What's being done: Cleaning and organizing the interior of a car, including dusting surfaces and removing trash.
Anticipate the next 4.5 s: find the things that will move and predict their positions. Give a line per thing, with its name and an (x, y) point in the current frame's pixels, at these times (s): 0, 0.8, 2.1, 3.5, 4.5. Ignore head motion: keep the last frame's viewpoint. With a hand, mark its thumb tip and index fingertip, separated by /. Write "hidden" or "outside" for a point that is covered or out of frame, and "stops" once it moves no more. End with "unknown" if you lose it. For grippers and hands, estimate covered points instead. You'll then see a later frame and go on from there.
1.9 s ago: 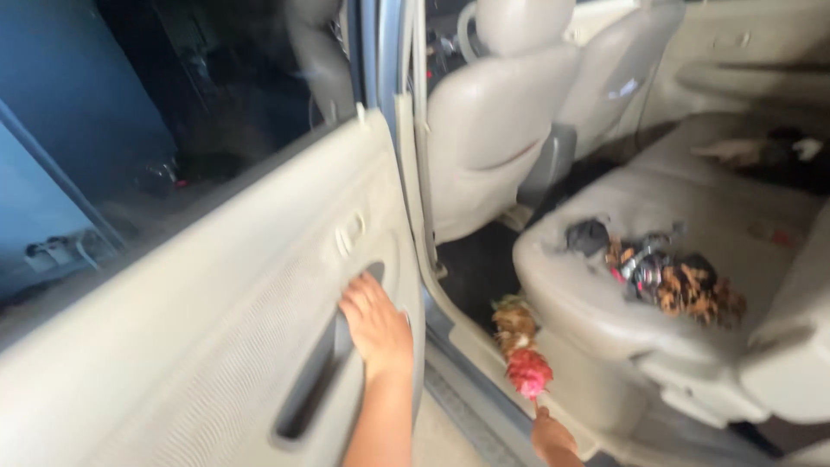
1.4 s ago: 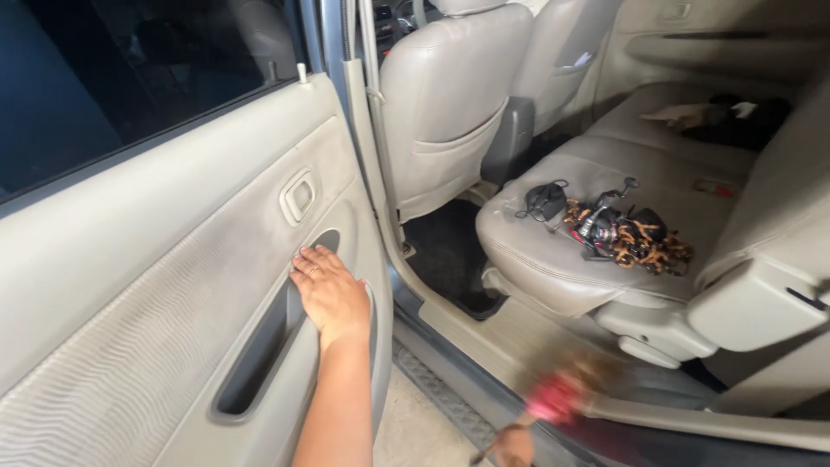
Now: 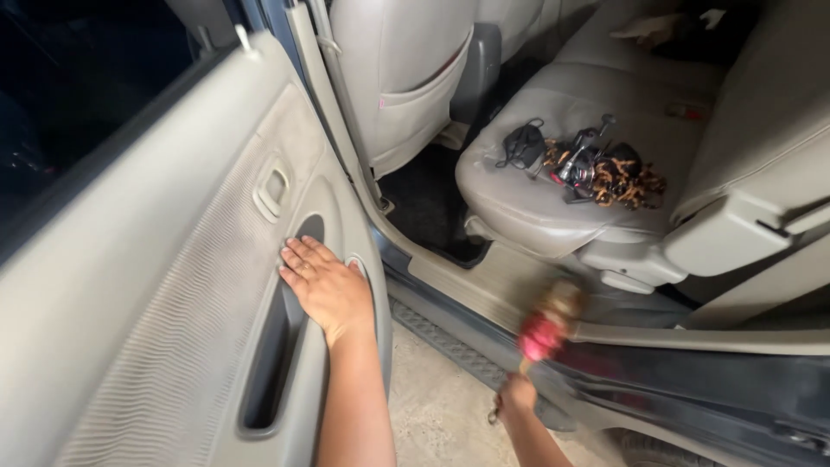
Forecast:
pink and brown feather duster: (542, 335) (442, 178) (638, 55) stops
black fishing reel: (586, 148) (586, 148) (537, 130) (573, 53) (591, 64)
left hand: (351, 260)/(301, 235) (341, 255)/(313, 239) (523, 155)/(526, 140) (529, 51)/(535, 74) (556, 100)/(544, 93)
right hand: (516, 374)/(508, 372) (460, 267)/(458, 282) (548, 140)/(546, 148) (598, 77)/(601, 74) (612, 83)/(616, 81)

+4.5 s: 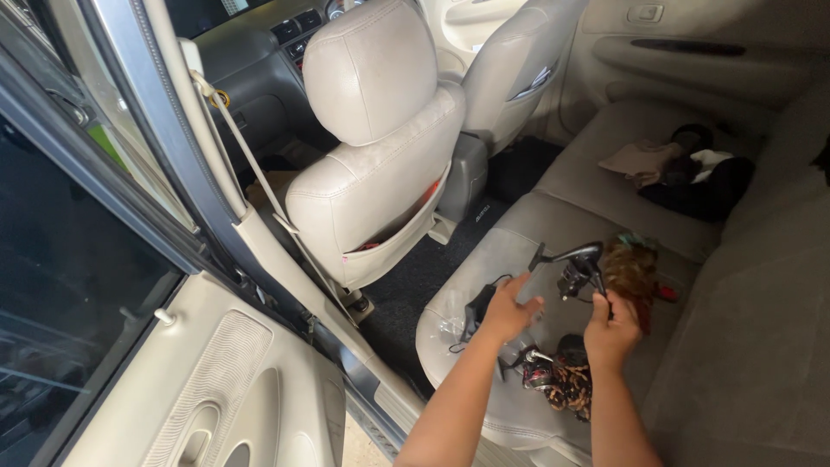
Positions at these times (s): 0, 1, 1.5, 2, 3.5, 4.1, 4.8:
black fishing reel: (577, 271) (360, 430) outside outside outside outside outside
left hand: (539, 300)/(530, 281) (360, 429)/(355, 430) outside outside outside/(358, 437) outside outside
right hand: (599, 294)/(604, 291) (402, 406)/(402, 409) outside outside (382, 463)/outside outside (389, 420)/(393, 406)

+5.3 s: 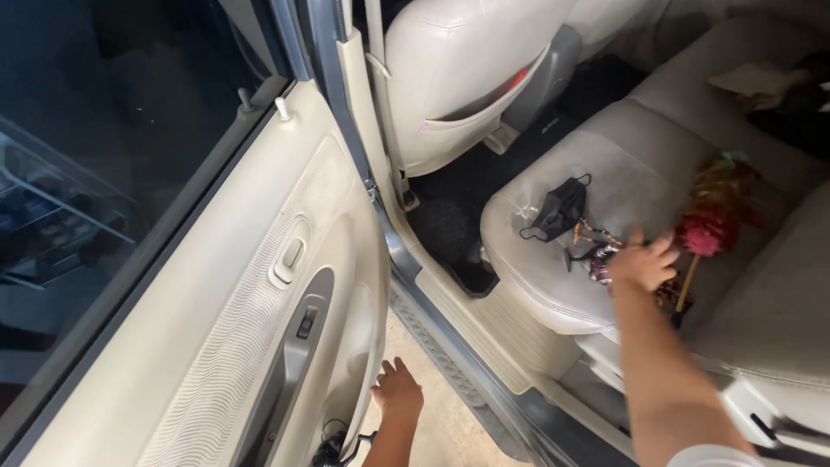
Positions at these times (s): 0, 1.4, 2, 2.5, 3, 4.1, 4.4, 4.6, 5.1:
black fishing reel: (332, 449) (384, 430) hidden hidden hidden hidden hidden hidden hidden
red and silver fishing reel: (603, 263) hidden (361, 398) (358, 423) (354, 449) hidden hidden hidden hidden
left hand: (418, 390)/(394, 358) (374, 440)/(355, 418) (374, 429)/(363, 409) (384, 416)/(383, 389) (373, 425)/(364, 406) (376, 427)/(354, 418) (378, 407)/(358, 396) (374, 404)/(354, 393) (369, 394)/(351, 384)
right hand: (622, 246)/(634, 230) (394, 366)/(398, 372) (401, 409)/(395, 402) (401, 441)/(402, 440) outside/(390, 462) (376, 346)/(378, 329) (376, 380)/(371, 367) (372, 354)/(367, 344) (387, 377)/(383, 365)

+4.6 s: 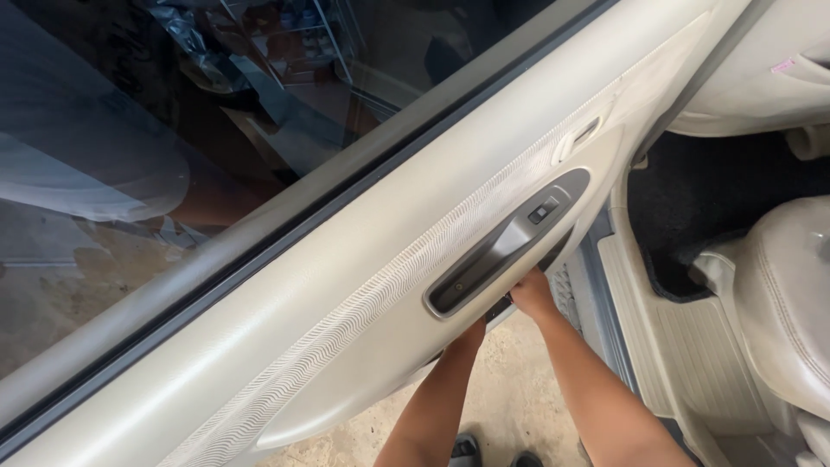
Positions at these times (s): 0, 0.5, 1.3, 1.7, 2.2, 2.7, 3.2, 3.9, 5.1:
left hand: (480, 322)/(466, 301) (484, 312)/(471, 292) (576, 319)/(574, 298) (748, 366)/(770, 338) (812, 425)/outside outside outside outside outside
right hand: (503, 280)/(502, 269) (502, 307)/(505, 296) (593, 299)/(596, 288) outside outside outside outside unknown

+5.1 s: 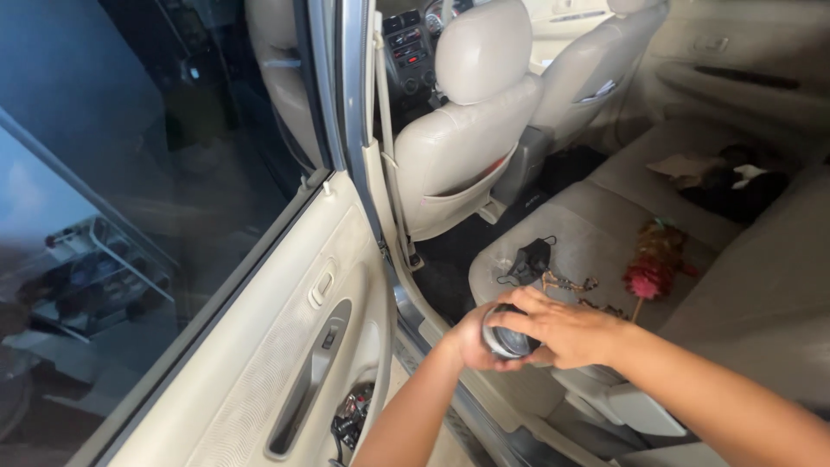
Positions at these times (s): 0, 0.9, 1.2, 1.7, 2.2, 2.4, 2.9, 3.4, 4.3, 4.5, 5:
round black container base with white interior: (506, 336) (512, 319) (496, 301) (496, 299) (504, 298) (508, 296) (512, 301) (513, 316) (509, 315) stops
dark domed container lid: (512, 330) (549, 292) (562, 320) (554, 274) (516, 287) (516, 288) (516, 294) (516, 309) (510, 306) (512, 310) (508, 317)
left hand: (507, 290)/(534, 314) (491, 284)/(537, 305) (471, 280)/(515, 289) (463, 281)/(513, 287) (472, 274)/(521, 267) (475, 273)/(524, 264) (475, 271)/(528, 269) (485, 284)/(526, 283) (506, 301)/(510, 298) (504, 305)/(509, 302) (518, 312)/(511, 297)
right hand: (527, 364)/(492, 314) (562, 333)/(513, 265) (586, 356)/(513, 300) (577, 255)/(519, 258) (521, 331)/(500, 257) (521, 331)/(498, 259) (523, 336)/(501, 264) (523, 351)/(498, 273) (528, 270)/(525, 288) (524, 275)/(522, 291) (518, 276)/(506, 297)

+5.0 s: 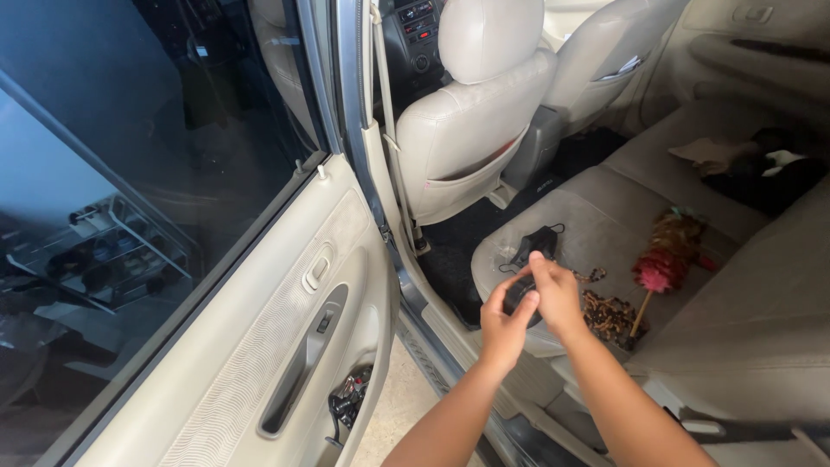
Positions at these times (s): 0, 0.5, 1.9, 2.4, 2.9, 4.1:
round black container base with white interior: (521, 301) (499, 314) (471, 331) (467, 335) (448, 350) hidden
dark domed container lid: (523, 297) (500, 310) (475, 327) (470, 333) (449, 347) hidden
left hand: (532, 294)/(526, 278) (507, 310)/(499, 293) (449, 300)/(478, 292) (449, 318)/(475, 311) (418, 340)/(438, 343) outside
right hand: (536, 256)/(521, 276) (512, 268)/(501, 293) (470, 329)/(458, 287) (460, 334)/(454, 315) (451, 348)/(448, 344) (376, 350)/(366, 343)

